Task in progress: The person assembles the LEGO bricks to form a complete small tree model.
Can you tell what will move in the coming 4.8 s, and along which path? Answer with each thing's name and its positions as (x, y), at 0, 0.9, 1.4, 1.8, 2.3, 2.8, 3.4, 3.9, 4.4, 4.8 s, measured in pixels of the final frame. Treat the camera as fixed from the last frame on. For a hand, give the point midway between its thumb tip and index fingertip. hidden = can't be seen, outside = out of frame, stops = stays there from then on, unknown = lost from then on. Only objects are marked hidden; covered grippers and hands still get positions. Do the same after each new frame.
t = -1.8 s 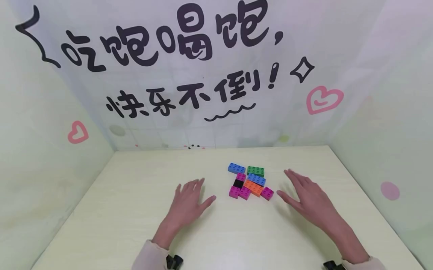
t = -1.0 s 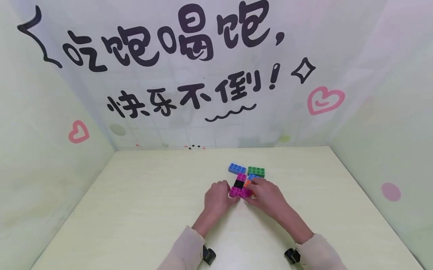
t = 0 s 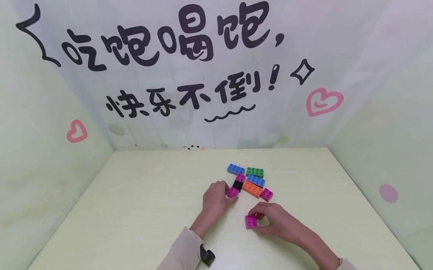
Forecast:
small magenta square brick: (233, 193) (249, 218) stops
left hand: (234, 197) (248, 220) (251, 221) stops

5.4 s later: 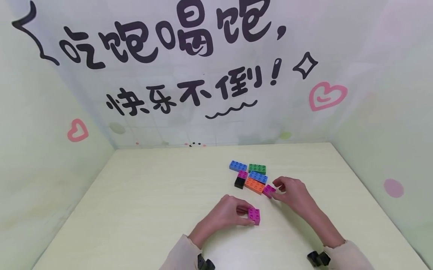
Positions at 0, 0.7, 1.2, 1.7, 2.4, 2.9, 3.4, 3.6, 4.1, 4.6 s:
small magenta square brick: (269, 191) (264, 189) (255, 210) stops
left hand: (256, 219) (255, 218) (256, 218) (256, 218) (255, 215) (256, 215) (256, 215) (257, 217) (256, 189) (256, 196)
right hand: (273, 191) (268, 193) (258, 213) stops

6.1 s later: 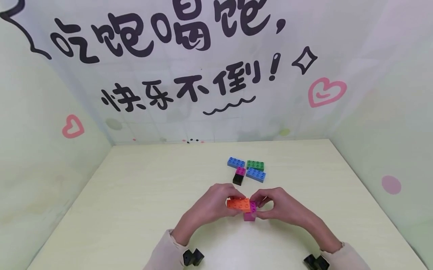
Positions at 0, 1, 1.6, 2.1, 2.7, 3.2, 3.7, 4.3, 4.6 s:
long blue brick: (256, 175) (256, 175) (256, 175) (255, 175) (258, 178) (263, 188) (263, 204) stops
right hand: (252, 211) (251, 211) (253, 213) (262, 179) (262, 183) (263, 192) (263, 209) (261, 209) (254, 209)

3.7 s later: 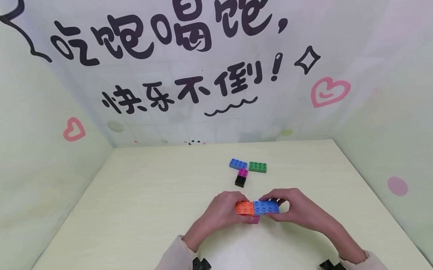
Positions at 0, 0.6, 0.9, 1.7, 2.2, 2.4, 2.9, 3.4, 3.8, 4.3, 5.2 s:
long orange brick: (245, 208) (245, 208) (245, 208) (245, 209) (243, 209) (243, 208) (244, 208) (243, 208) (242, 213) (235, 207) (234, 206)
long blue brick: (238, 164) (238, 164) (238, 164) (238, 164) (238, 164) (238, 164) (239, 164) (245, 183) (248, 203) stops
left hand: (252, 215) (252, 215) (253, 216) (253, 215) (238, 176) (233, 163) (238, 165) (242, 186) (246, 208) stops
right hand: (266, 212) (265, 212) (257, 212) (254, 213) stops

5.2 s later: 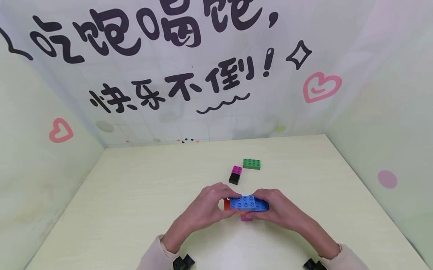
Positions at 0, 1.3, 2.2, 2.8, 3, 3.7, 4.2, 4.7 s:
small magenta square brick: (237, 170) (237, 170) (237, 170) (237, 170) (237, 170) (236, 170) (240, 168) (260, 185)
right hand: (248, 213) (250, 205) (251, 205) (250, 205) (251, 199) (237, 171) (244, 170) (264, 188)

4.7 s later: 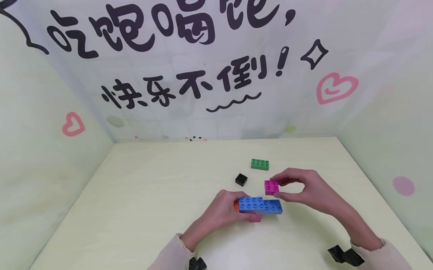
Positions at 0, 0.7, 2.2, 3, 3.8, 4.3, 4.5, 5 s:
small magenta square brick: (271, 187) (271, 203) (272, 202) (270, 204) (270, 203) (270, 202) (270, 203) (272, 207)
long green brick: (260, 164) (260, 164) (260, 164) (260, 164) (260, 163) (262, 161) (263, 164) (262, 192)
right hand: (275, 190) (275, 206) (271, 205) (270, 192) (265, 165) (267, 165) (269, 167) (268, 197)

